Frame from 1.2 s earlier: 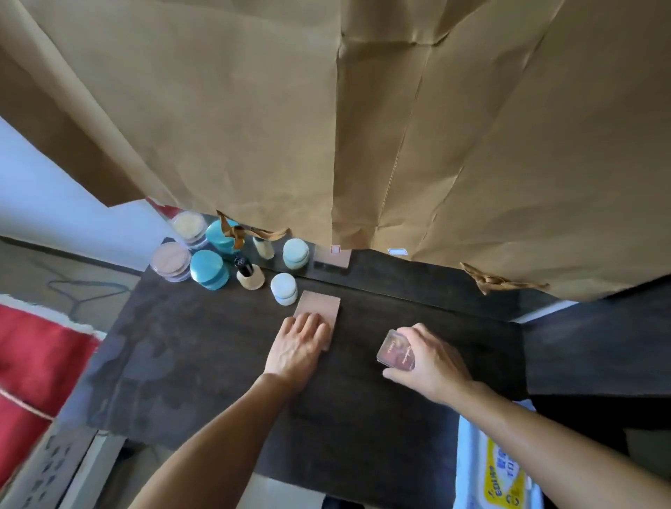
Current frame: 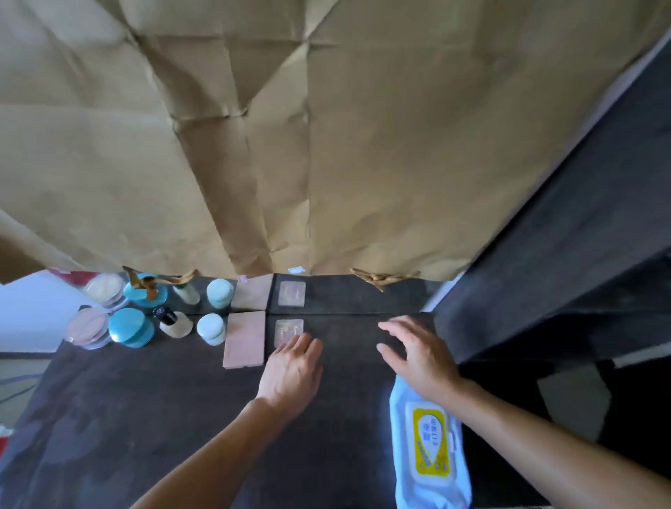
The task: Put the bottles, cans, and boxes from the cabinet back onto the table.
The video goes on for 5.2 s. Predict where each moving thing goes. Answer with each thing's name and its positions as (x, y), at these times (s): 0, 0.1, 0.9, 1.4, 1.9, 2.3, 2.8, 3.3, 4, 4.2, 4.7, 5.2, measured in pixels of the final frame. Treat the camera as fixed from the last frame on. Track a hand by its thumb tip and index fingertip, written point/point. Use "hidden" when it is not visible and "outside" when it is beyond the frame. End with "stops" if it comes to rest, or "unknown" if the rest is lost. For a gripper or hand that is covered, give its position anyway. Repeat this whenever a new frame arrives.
black rectangular case with white label: hidden outside outside outside outside (614, 430) (441, 408) (382, 355) (349, 332) (353, 334) (359, 336) (359, 336)
left hand: (314, 367)/(315, 362) (351, 366)/(350, 366) outside (638, 252)/(627, 216) (651, 310)/(668, 292) (501, 436)/(507, 431) (336, 416)/(332, 413) (321, 347)/(323, 340) (289, 370)/(294, 364) (304, 381)/(308, 374) (417, 459)/(412, 438) (441, 465)/(416, 444)
right hand: (381, 344)/(381, 328) (420, 356)/(417, 337) outside outside outside (626, 481)/(611, 391) (451, 447)/(436, 372) (388, 381)/(384, 329) (370, 344)/(348, 315) (382, 355)/(362, 326) (457, 468)/(447, 434) (477, 492)/(459, 447)

